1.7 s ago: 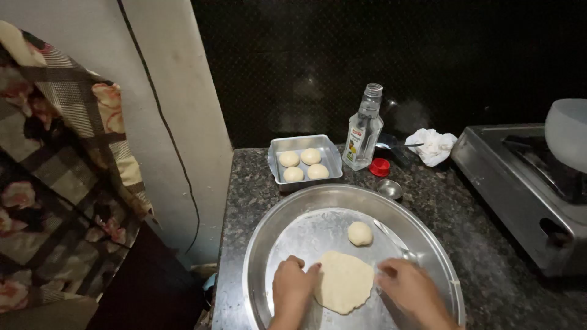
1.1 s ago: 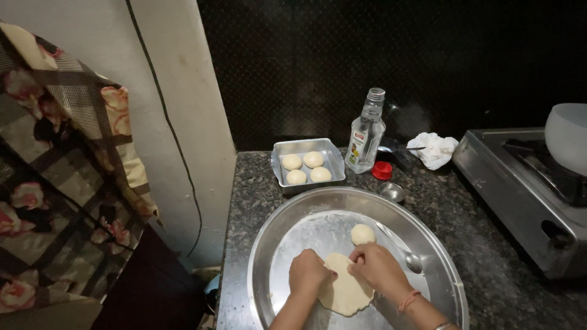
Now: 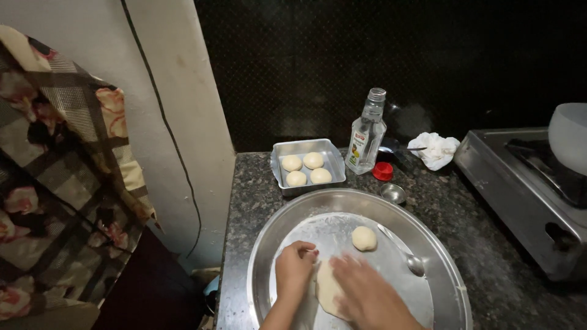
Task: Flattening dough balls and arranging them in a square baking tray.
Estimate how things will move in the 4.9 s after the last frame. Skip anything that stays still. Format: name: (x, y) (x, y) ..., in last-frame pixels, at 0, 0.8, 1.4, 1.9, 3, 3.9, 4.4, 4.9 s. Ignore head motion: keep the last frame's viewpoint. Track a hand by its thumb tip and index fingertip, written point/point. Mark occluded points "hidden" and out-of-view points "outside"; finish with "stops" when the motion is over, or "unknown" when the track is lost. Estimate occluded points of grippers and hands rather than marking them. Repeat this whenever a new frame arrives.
flattened dough disc: (330, 287) (343, 280) (343, 282) (345, 282) (335, 288) (352, 283) stops
left hand: (312, 254)/(312, 248) (310, 255)/(309, 251) (310, 255)/(310, 252) (306, 255)/(310, 251) (329, 262)/(325, 255) (352, 261)/(345, 253) (342, 253)/(343, 251) (338, 254)/(342, 251)
right hand: (340, 301)/(337, 265) outside/(322, 304) outside/(329, 307) outside/(317, 286) (344, 299)/(339, 263) outside/(357, 302) outside/(349, 309) outside/(364, 307)

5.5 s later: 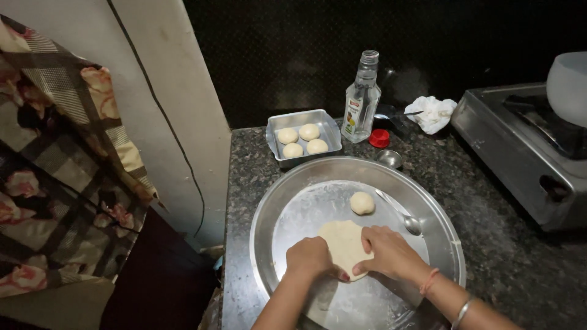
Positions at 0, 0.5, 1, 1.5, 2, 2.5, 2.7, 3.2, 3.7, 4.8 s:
flattened dough disc: (345, 248) (345, 248) (343, 250) (343, 248) (344, 255) (343, 244) (343, 242) (335, 248) stops
left hand: (345, 282)/(320, 262) (340, 273)/(311, 259) (325, 267)/(297, 252) (336, 259)/(313, 243) (334, 244)/(308, 238) (301, 211)/(298, 229) (300, 213)/(297, 229) (302, 216)/(298, 231) (302, 218)/(298, 232) (303, 223)/(298, 233)
right hand: (356, 273)/(372, 251) (362, 275)/(374, 244) (363, 264)/(374, 236) (345, 261)/(359, 233) (337, 255)/(352, 229) (330, 290)/(317, 252) (325, 289)/(316, 247) (321, 278)/(321, 232) (323, 270)/(327, 227) (333, 266)/(340, 226)

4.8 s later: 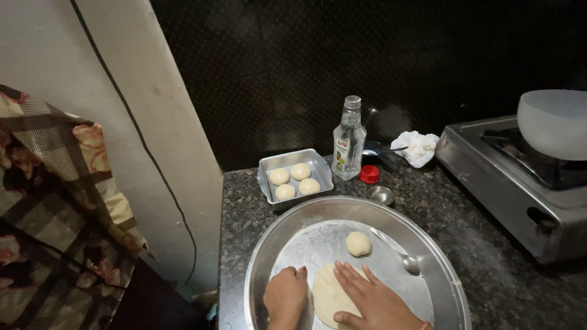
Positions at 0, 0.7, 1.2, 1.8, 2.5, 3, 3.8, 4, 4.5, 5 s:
flattened dough disc: (334, 294) (340, 295) (343, 297) (351, 290) (355, 288) (350, 292) (346, 294) stops
right hand: (335, 316)/(339, 269) (351, 323)/(363, 276) outside/(356, 297) outside/(333, 311) outside/(344, 323) outside/(345, 298) (371, 326)/(347, 279) (372, 324)/(346, 283) (368, 322)/(344, 282) (359, 316)/(340, 278)

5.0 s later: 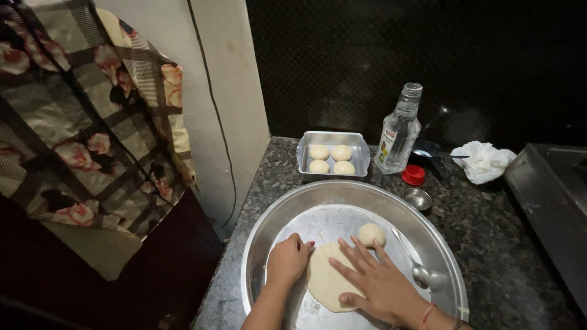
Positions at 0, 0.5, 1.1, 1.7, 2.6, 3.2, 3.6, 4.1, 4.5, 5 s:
flattened dough disc: (333, 277) (334, 277) (337, 280) (334, 278) (342, 276) (346, 275) (346, 273) (345, 273) (335, 255) (335, 255)
left hand: (312, 243)/(299, 250) (313, 245)/(300, 252) (313, 247)/(300, 252) (311, 244)/(300, 251) (310, 242)/(301, 250) (309, 240)/(302, 248) (308, 241)/(301, 249) (307, 241)/(301, 250) (305, 224)/(308, 228) (297, 177)/(296, 181)
right hand: (338, 298)/(331, 257) (341, 301)/(334, 257) (348, 298)/(344, 253) (338, 298)/(337, 249) (329, 322)/(320, 266) (322, 313)/(317, 261) (326, 327)/(315, 276) (343, 315)/(323, 293) (337, 294)/(327, 275) (358, 184)/(368, 176)

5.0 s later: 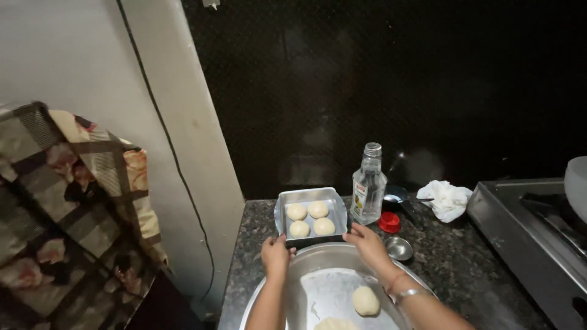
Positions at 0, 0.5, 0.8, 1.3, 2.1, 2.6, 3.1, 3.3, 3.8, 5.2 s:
square metal baking tray with four dough balls: (310, 217) (308, 214) (310, 211) (313, 206) (348, 283) (341, 277) (341, 279) (343, 279) (345, 285) (344, 285)
left hand: (283, 234)/(282, 238) (289, 232)/(288, 226) (291, 229)/(284, 221) (293, 228)/(275, 222) (317, 323)/(316, 298) (312, 319)/(313, 297) (312, 325)/(311, 298) (314, 323)/(311, 298) (317, 326)/(318, 301) outside/(315, 305)
right hand: (346, 236)/(353, 223) (339, 228)/(342, 221) (343, 220)/(347, 215) (355, 222)/(358, 213) (432, 283)/(418, 281) (396, 235)/(396, 237) (389, 244)/(384, 238) (389, 232)/(392, 231) (355, 290)/(343, 265) (355, 285)/(351, 256)

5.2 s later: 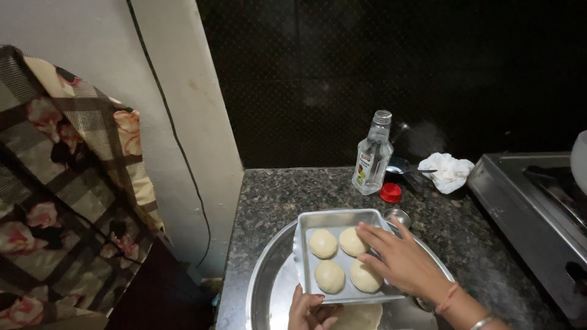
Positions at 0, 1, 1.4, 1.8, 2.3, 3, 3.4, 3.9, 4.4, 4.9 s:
square metal baking tray with four dough balls: (348, 257) (346, 258) (347, 257) (347, 258) (346, 248) (351, 221) (354, 223) (355, 227) stops
left hand: (317, 300)/(316, 275) (332, 310)/(319, 299) (322, 308)/(318, 283) (323, 312)/(319, 282) (318, 283)/(318, 268) (326, 255)/(325, 245) (330, 254)/(329, 243) (328, 259)/(327, 247) stops
right hand: (362, 257)/(357, 228) (365, 275)/(362, 261) (396, 219)/(393, 220) (397, 228)/(386, 219) (398, 196)/(391, 198) (369, 254)/(369, 232) (371, 262)/(373, 235) (377, 271)/(376, 250) (375, 272)/(370, 247) (381, 270)/(379, 246)

